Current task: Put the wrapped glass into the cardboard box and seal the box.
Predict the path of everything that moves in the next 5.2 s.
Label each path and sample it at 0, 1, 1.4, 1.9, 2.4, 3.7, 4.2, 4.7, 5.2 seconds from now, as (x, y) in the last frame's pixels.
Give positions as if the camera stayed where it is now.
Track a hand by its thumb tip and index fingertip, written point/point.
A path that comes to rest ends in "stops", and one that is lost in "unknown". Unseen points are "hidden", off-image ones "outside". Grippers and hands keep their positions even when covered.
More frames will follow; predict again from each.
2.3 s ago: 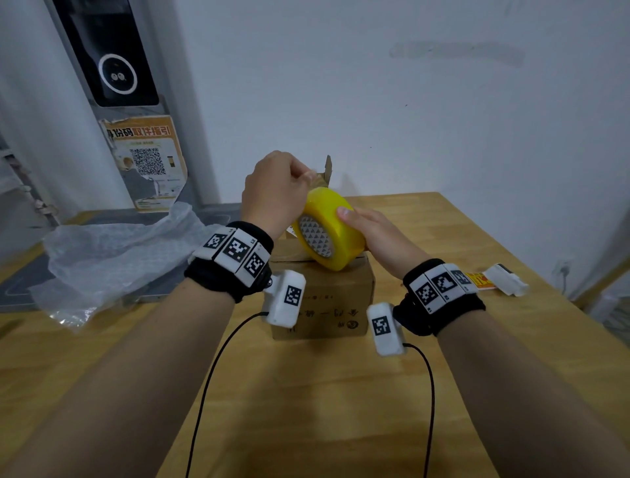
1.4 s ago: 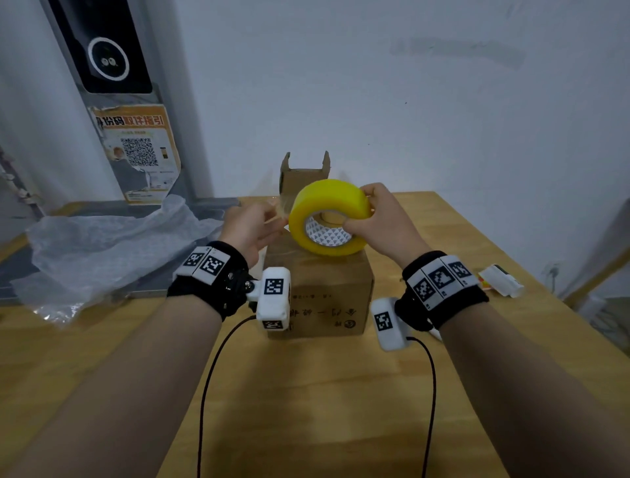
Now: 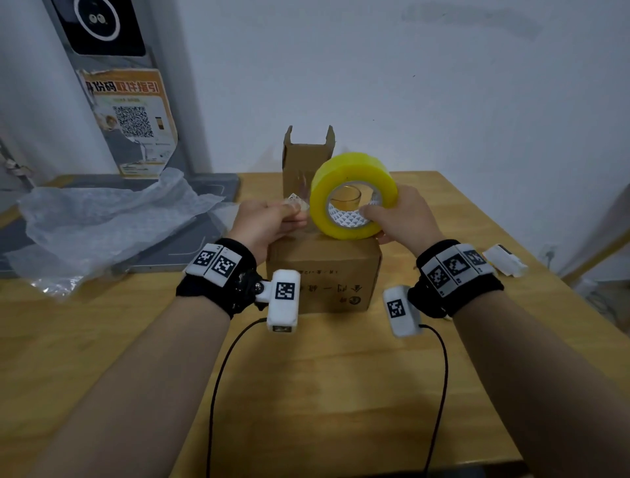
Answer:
yellow tape roll: (353, 196) (359, 198) (370, 196) (369, 197) (365, 197) (361, 198) (350, 199) (357, 190) (415, 212)
left hand: (297, 208)/(299, 210) (244, 213)/(247, 214) (227, 220)/(229, 216) (241, 237)/(240, 237) (250, 253)/(251, 253) (258, 199)/(293, 236) (288, 233)/(284, 245) (289, 236)/(278, 246) (290, 232)/(278, 244)
right hand: (363, 209)/(369, 207) (378, 203)/(378, 198) (394, 193)/(396, 170) (380, 207)/(385, 194) (378, 205)/(383, 196) (377, 205)/(383, 191) (362, 215)/(378, 201) (373, 185)/(387, 173) (431, 197)/(429, 165)

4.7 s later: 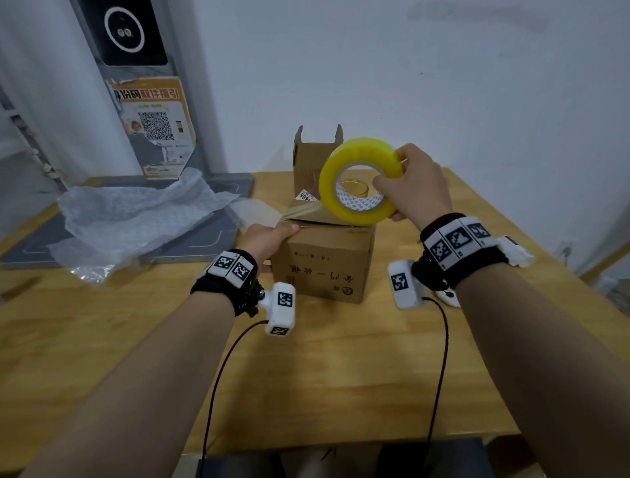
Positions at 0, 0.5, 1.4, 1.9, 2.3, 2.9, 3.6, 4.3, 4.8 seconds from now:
yellow tape roll: (361, 181) (416, 201) (417, 248) (394, 238) (393, 235) (401, 266) (329, 280) (313, 287) (314, 278)
wide printed cardboard box: (325, 252) (329, 256) (332, 255) (313, 251) (307, 245) (315, 246) (323, 218) (330, 232) (331, 229)
left hand: (299, 226)/(288, 236) (300, 222)/(288, 234) (290, 219)/(284, 230) (305, 222)/(294, 214) (366, 250)/(358, 222) (359, 248)/(362, 220) (325, 232)/(308, 240) (322, 249)/(322, 256) (326, 243)/(327, 251)
right hand: (376, 177)/(389, 165) (431, 187)/(429, 157) (438, 252)/(445, 220) (418, 239)/(417, 212) (416, 236)/(415, 209) (427, 260)/(415, 233) (354, 256)/(358, 252) (346, 222)/(341, 222) (322, 233)/(332, 225)

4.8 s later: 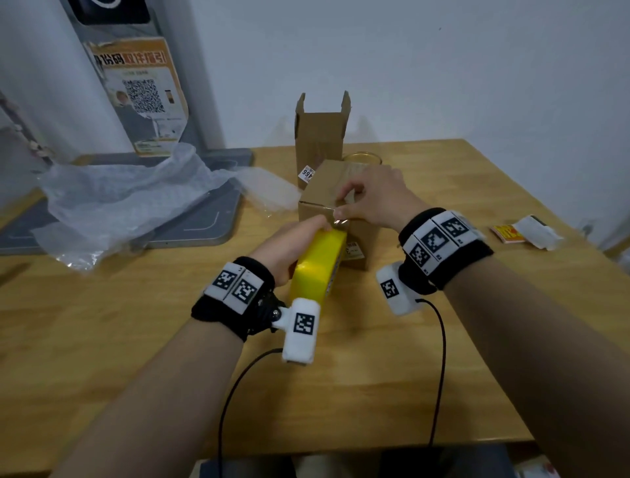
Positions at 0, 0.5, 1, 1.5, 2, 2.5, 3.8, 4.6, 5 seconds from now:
yellow tape roll: (319, 266) (322, 282) (328, 285) (332, 278) (325, 286) (331, 290) (324, 291) (349, 291) (373, 251)
wide printed cardboard box: (338, 210) (341, 212) (352, 211) stops
small white cutter: hidden hidden hidden (462, 281) (422, 224) (350, 213) (340, 192) (409, 283) (414, 280)
left hand: (332, 227)/(333, 235) (337, 240)/(336, 252) (342, 240)/(343, 256) (347, 238)/(346, 250) (337, 243)/(344, 262) (343, 241)/(348, 259) (334, 240)/(340, 252) (354, 239)/(362, 252) (354, 205)/(366, 200)
right hand: (327, 215)/(339, 205) (334, 211)/(340, 200) (383, 203)/(387, 208) (455, 283)/(490, 293) (421, 233)/(420, 243) (342, 219)/(364, 225) (333, 192)/(325, 207) (401, 278)/(433, 290) (362, 233)/(355, 232)

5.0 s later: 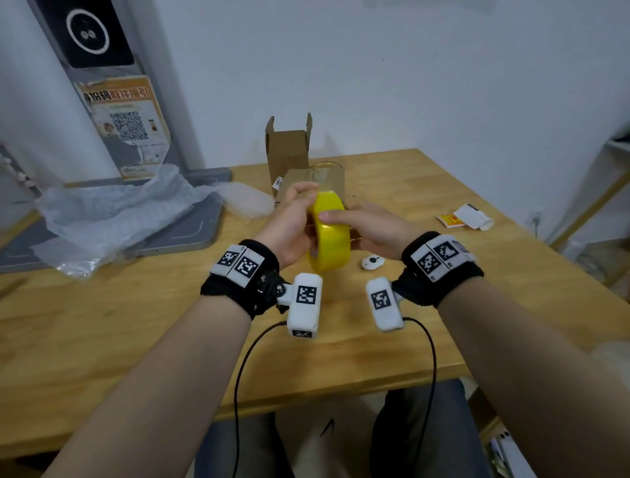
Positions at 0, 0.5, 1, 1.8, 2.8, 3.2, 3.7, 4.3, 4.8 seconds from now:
yellow tape roll: (330, 232) (323, 213) (339, 217) (374, 229) (396, 201) (393, 206) (368, 209) (364, 224) (333, 239)
wide printed cardboard box: (313, 193) (313, 193) (313, 193) (313, 193) (313, 193) (313, 193) (313, 193) (307, 196) (295, 198)
left hand: (312, 197)/(321, 192) (325, 172)/(332, 168) (332, 173)/(331, 153) (266, 160)/(241, 164) (265, 203)/(246, 215) (268, 205)/(247, 221) (277, 201)/(267, 211) (271, 221)/(277, 229) (308, 214)/(322, 244)
right hand: (319, 216)/(316, 220) (324, 203)/(316, 204) (332, 200)/(329, 208) (351, 202)/(376, 223) (379, 186)/(409, 196) (371, 187)/(403, 198) (352, 187)/(381, 202) (342, 193)/(369, 205) (300, 206)/(321, 211)

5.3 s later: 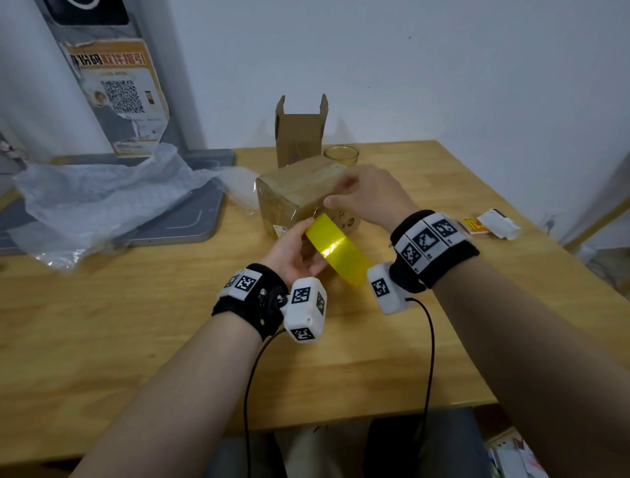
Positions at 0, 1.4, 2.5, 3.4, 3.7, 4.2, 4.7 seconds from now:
yellow tape roll: (338, 249) (337, 257) (322, 260) (330, 258) (330, 262) (326, 267) (329, 269)
wide printed cardboard box: (305, 197) (311, 198) (303, 194) (356, 213) stops
small white cutter: hidden (391, 261) (303, 154) (322, 178) (325, 184) (326, 185) (321, 184)
left hand: (317, 221)/(324, 235) (330, 216)/(333, 237) (317, 218)/(322, 237) (332, 214)/(336, 235) (332, 218)/(334, 239) (326, 222)/(330, 246) (333, 223)/(334, 246)
right hand: (324, 200)/(334, 196) (380, 264)/(395, 268) (293, 155)/(305, 168) (314, 182)/(322, 196) (316, 189)/(324, 198) (316, 190)/(323, 199) (319, 187)/(321, 185)

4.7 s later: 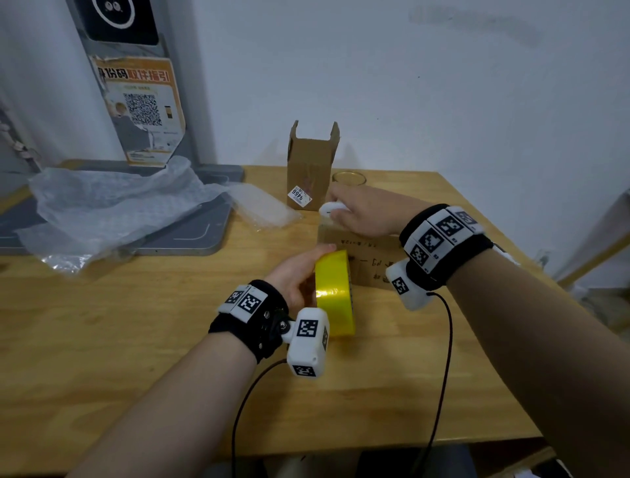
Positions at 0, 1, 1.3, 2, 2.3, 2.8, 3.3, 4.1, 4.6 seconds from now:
yellow tape roll: (335, 292) (345, 300) (345, 299) (345, 300) (350, 304) (341, 301) (329, 293) (297, 260) (288, 250)
small white cutter: (333, 209) (336, 236) (336, 232) (358, 233) (358, 236) (368, 253) (394, 305) stops
left hand: (341, 247)/(340, 269) (347, 254)/(344, 261) (347, 252)/(343, 260) (345, 251)/(342, 259) (348, 256)/(344, 259) (334, 252)/(333, 258) (328, 246)/(329, 257) (287, 221)/(285, 230) (276, 217)/(269, 217)
right hand: (331, 211)/(332, 209) (329, 243)/(340, 242) (328, 238)/(338, 236) (354, 238)/(369, 233) (349, 236)/(361, 244) (361, 253)/(368, 257) (380, 239)/(401, 262) (319, 248)/(322, 209) (363, 276)/(351, 250)

